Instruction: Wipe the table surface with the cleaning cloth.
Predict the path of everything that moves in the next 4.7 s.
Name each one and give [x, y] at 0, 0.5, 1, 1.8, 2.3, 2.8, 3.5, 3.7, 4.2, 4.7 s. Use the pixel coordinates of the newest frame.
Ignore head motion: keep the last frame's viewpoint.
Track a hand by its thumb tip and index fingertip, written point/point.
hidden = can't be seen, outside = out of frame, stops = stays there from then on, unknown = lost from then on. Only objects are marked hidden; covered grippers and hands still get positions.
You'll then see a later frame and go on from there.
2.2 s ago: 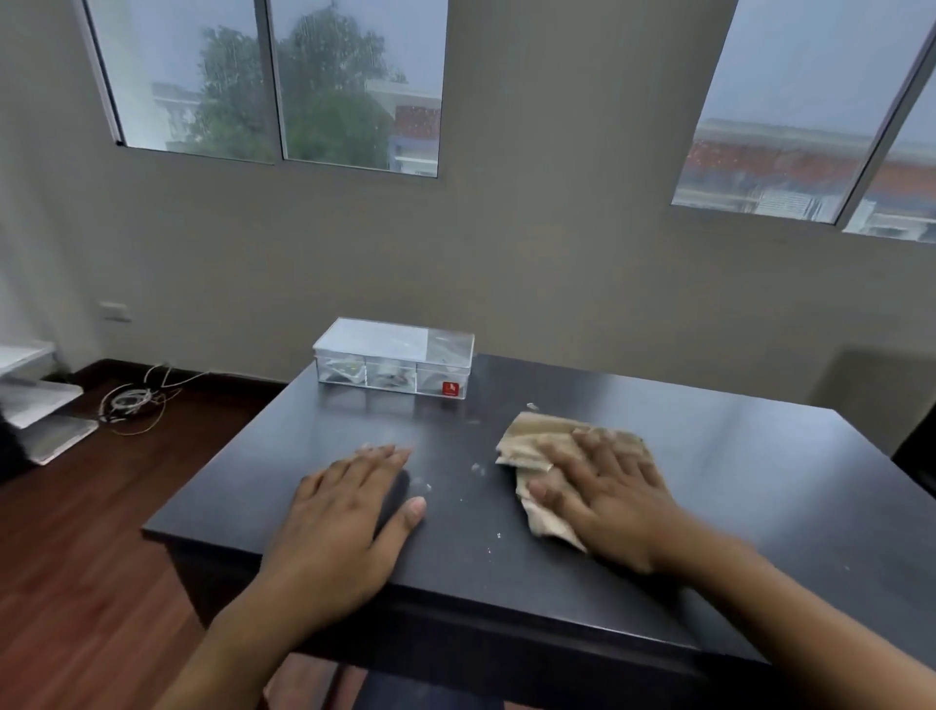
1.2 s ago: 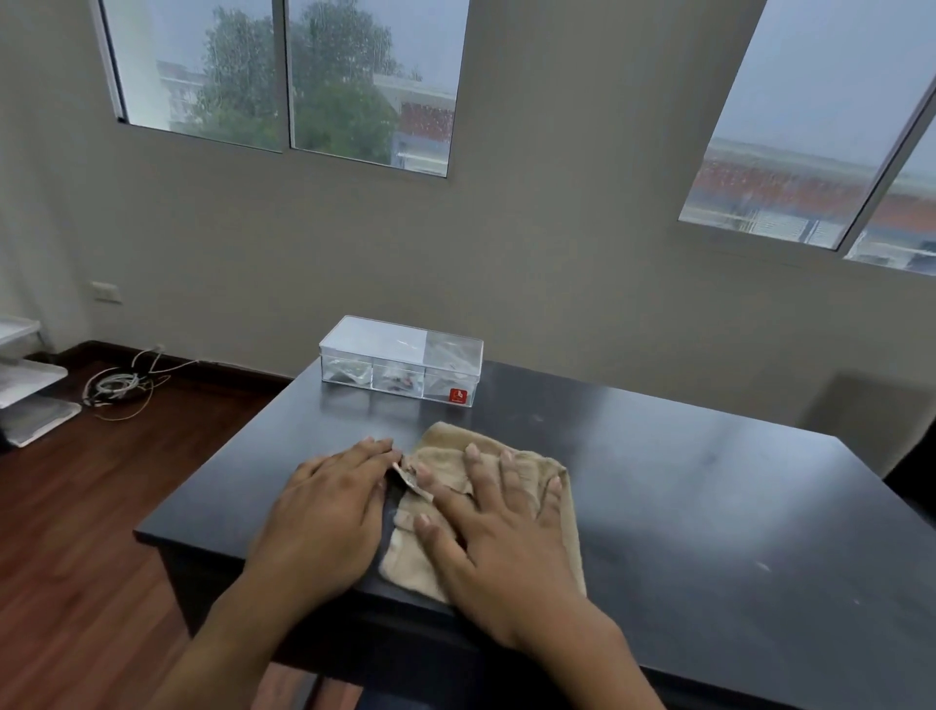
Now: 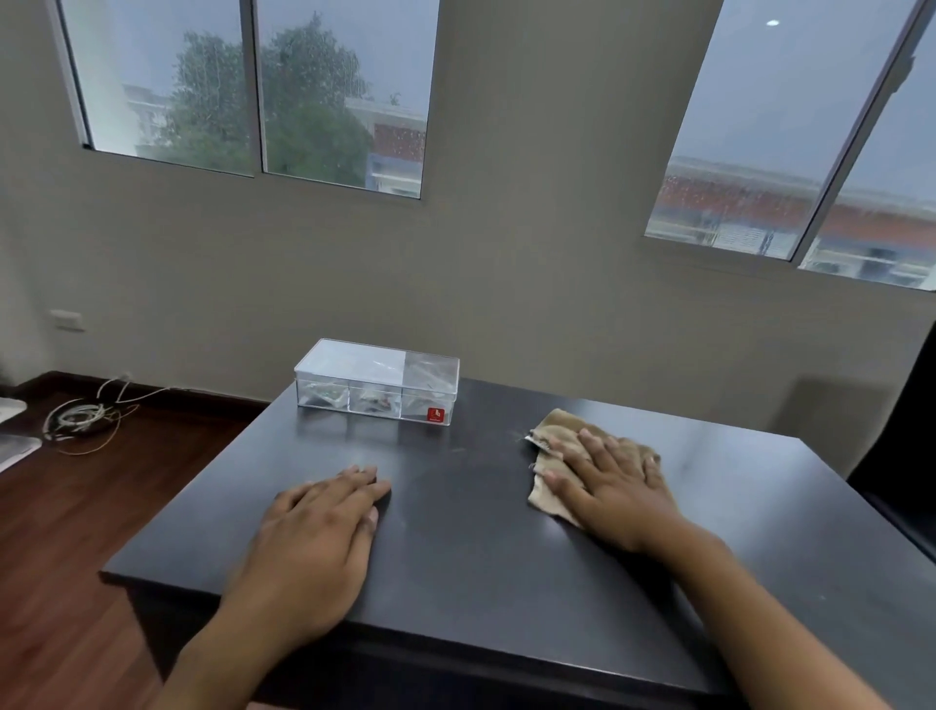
beige cleaning cloth: [595, 466] [583, 433] [540, 458] [527, 410] [517, 442] [521, 422] [516, 408] [515, 410] [512, 417] [547, 492]
left hand: [373, 500]/[391, 465] [384, 502]/[402, 460] [418, 496]/[420, 448] [418, 496]/[423, 452] [403, 496]/[414, 452] [411, 500]/[422, 455] [412, 506]/[424, 456] [413, 502]/[424, 455] [413, 503]/[422, 452] [452, 516]/[456, 457]
right hand: [553, 472]/[559, 438] [541, 439]/[536, 412] [501, 472]/[491, 436] [482, 403]/[493, 388] [470, 448]/[472, 429] [492, 422]/[473, 403] [480, 397]/[480, 383] [478, 400]/[473, 371] [473, 413]/[466, 397] [506, 491]/[491, 458]

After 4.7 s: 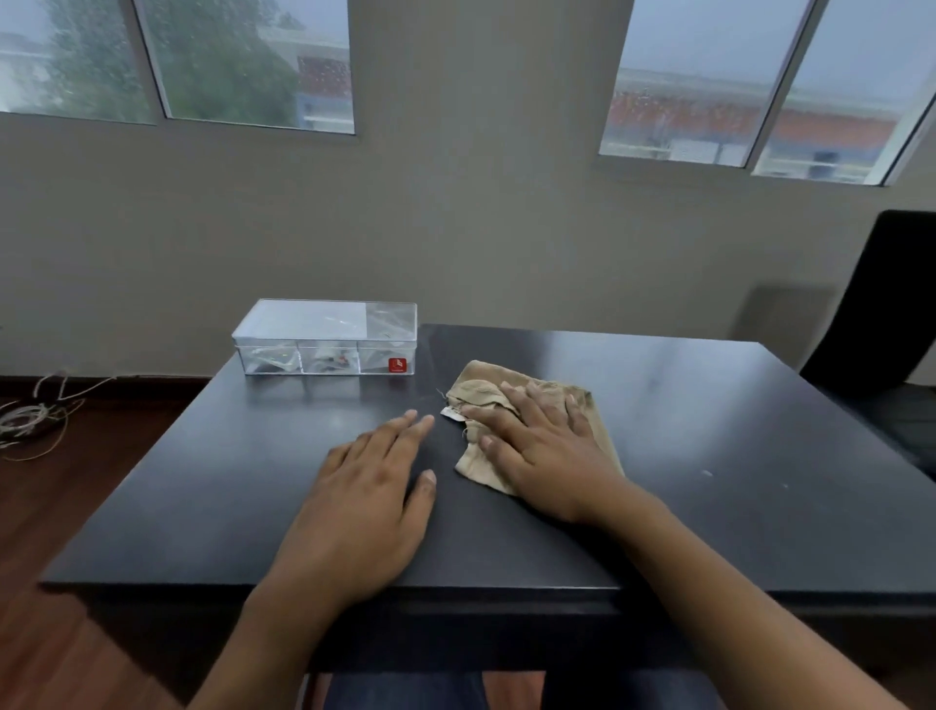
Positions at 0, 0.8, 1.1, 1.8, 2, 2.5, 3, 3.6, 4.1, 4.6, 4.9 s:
beige cleaning cloth: [529, 429] [823, 484] [792, 492] [554, 398] [514, 373] [491, 343] [492, 346] [525, 421] [627, 347] [588, 433] [666, 435]
left hand: [433, 466]/[431, 406] [541, 487]/[527, 436] [551, 483]/[539, 436] [429, 466]/[420, 432] [425, 460]/[417, 418] [421, 452]/[416, 398] [410, 453]/[407, 407] [422, 461]/[415, 405] [457, 481]/[458, 415] [474, 480]/[479, 424] [482, 497]/[502, 455]
right hand: [488, 434]/[469, 402] [754, 457]/[757, 436] [720, 469]/[718, 434] [498, 401]/[483, 372] [467, 373]/[454, 352] [449, 330]/[443, 320] [462, 332]/[463, 327] [499, 432]/[481, 395] [582, 336]/[586, 325] [559, 444]/[534, 406] [632, 440]/[616, 402]

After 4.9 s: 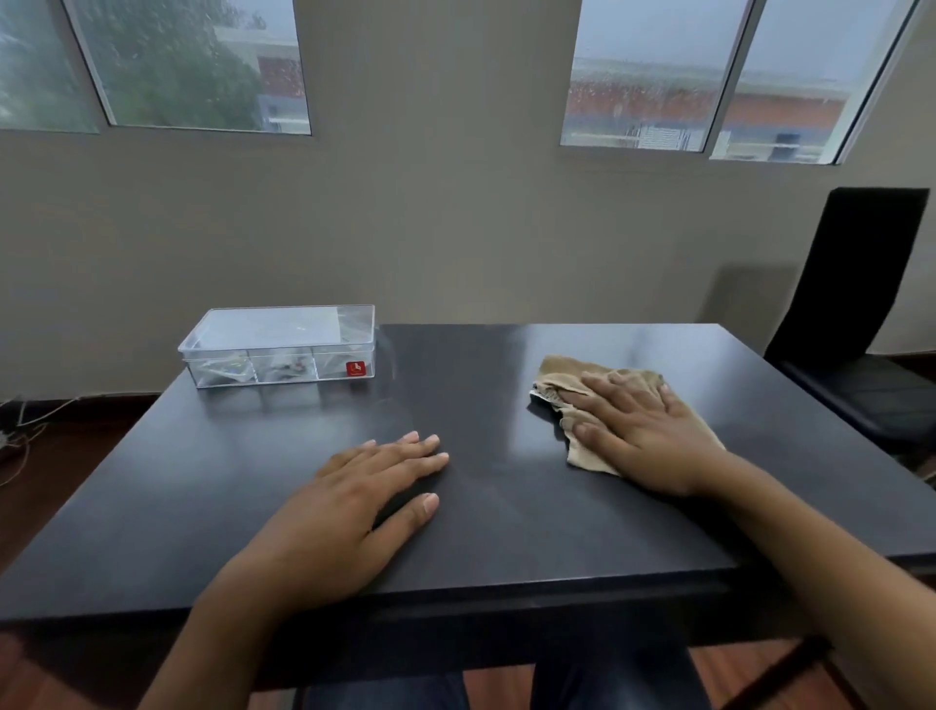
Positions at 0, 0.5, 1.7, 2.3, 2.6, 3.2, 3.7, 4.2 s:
beige cleaning cloth: [617, 416] [714, 447] [714, 499] [885, 479] [805, 497] [808, 499] [823, 484] [746, 517]
left hand: [432, 494]/[453, 449] [550, 484]/[540, 419] [638, 497]/[619, 426] [645, 501]/[622, 432] [634, 499]/[620, 427] [621, 495]/[621, 432] [623, 487]/[622, 430] [615, 498]/[617, 439]
right hand: [584, 423]/[570, 387] [658, 451]/[643, 410] [649, 512]/[631, 446] [817, 458]/[829, 434] [740, 501]/[736, 471] [756, 500]/[741, 454] [766, 491]/[755, 439] [714, 549]/[679, 474]

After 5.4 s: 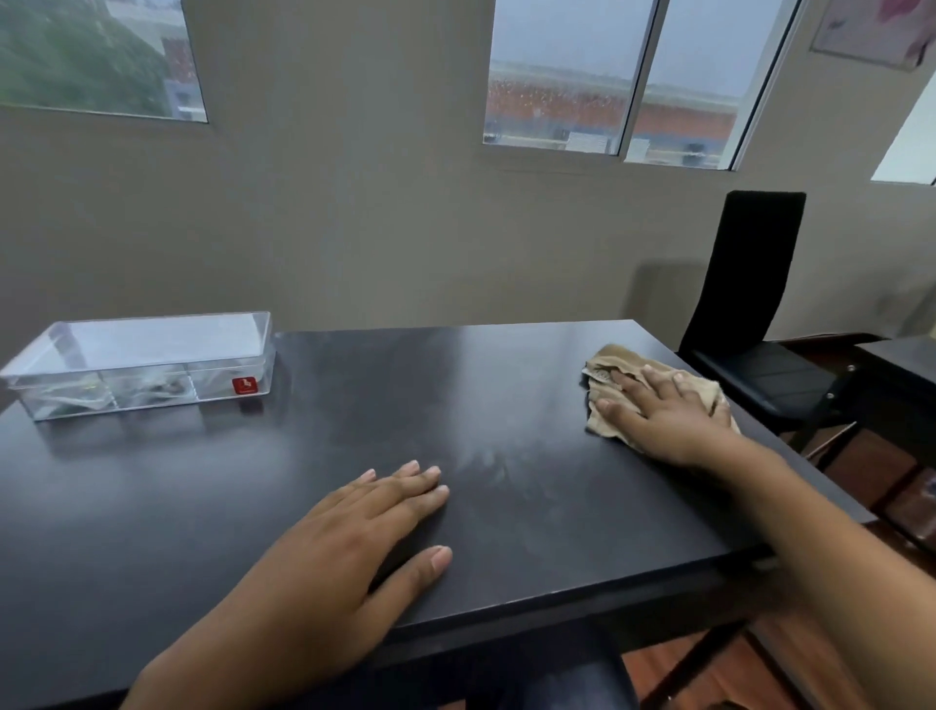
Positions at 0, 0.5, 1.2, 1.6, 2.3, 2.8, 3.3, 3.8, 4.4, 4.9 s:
beige cleaning cloth: [655, 401] [619, 340] [507, 485] [484, 478] [265, 529] [231, 527] outside [142, 580] [150, 582] [151, 583]
left hand: [444, 550]/[460, 475] [422, 509]/[435, 447] [404, 525]/[419, 456] [223, 536]/[241, 461] [243, 542]/[249, 468] [248, 535]/[264, 461] [22, 541]/[56, 473] [180, 592]/[211, 500] [66, 534]/[75, 519] [34, 555]/[27, 552]
right hand: [603, 400]/[615, 373] [580, 331]/[596, 323] [495, 458]/[458, 446] [480, 479]/[447, 452] [328, 480]/[261, 470] [329, 507]/[284, 474] [296, 528]/[250, 501] [258, 529]/[239, 474] [182, 574]/[193, 555] [197, 565]/[196, 562]

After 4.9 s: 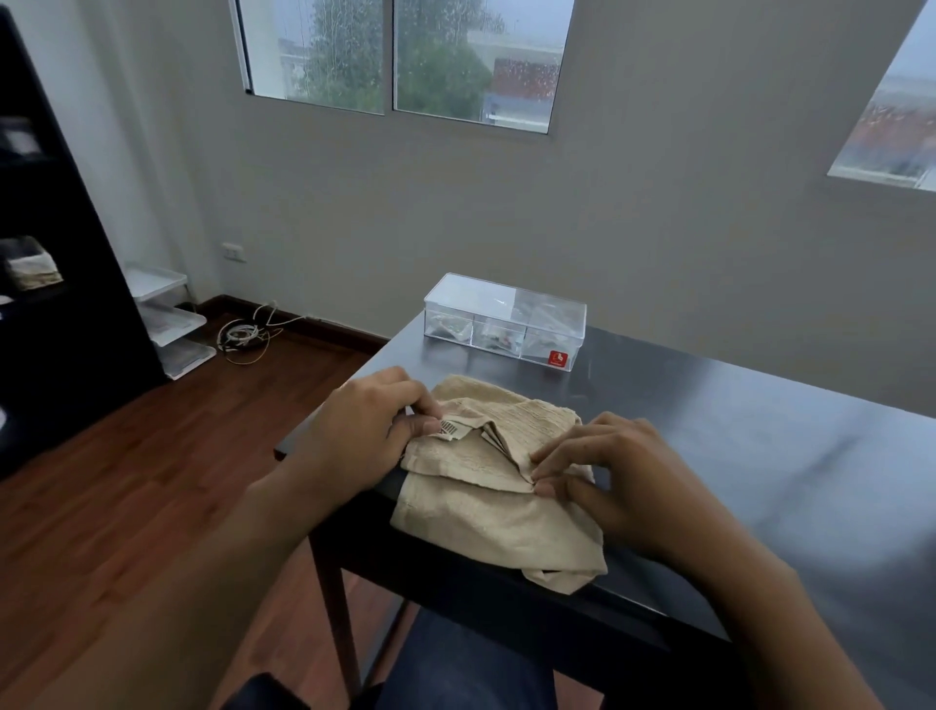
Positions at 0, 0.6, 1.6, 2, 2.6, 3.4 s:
beige cleaning cloth: [500, 477] [497, 490] [505, 495] [535, 509] [691, 498] outside
left hand: [439, 422]/[438, 418] [427, 483]/[411, 477] [476, 430]/[445, 426] [529, 466]/[517, 414] [653, 463]/[632, 415] outside
right hand: [539, 481]/[533, 478] [597, 522]/[594, 532] [562, 467]/[591, 462] [628, 460]/[653, 460] [795, 447]/[819, 448] outside

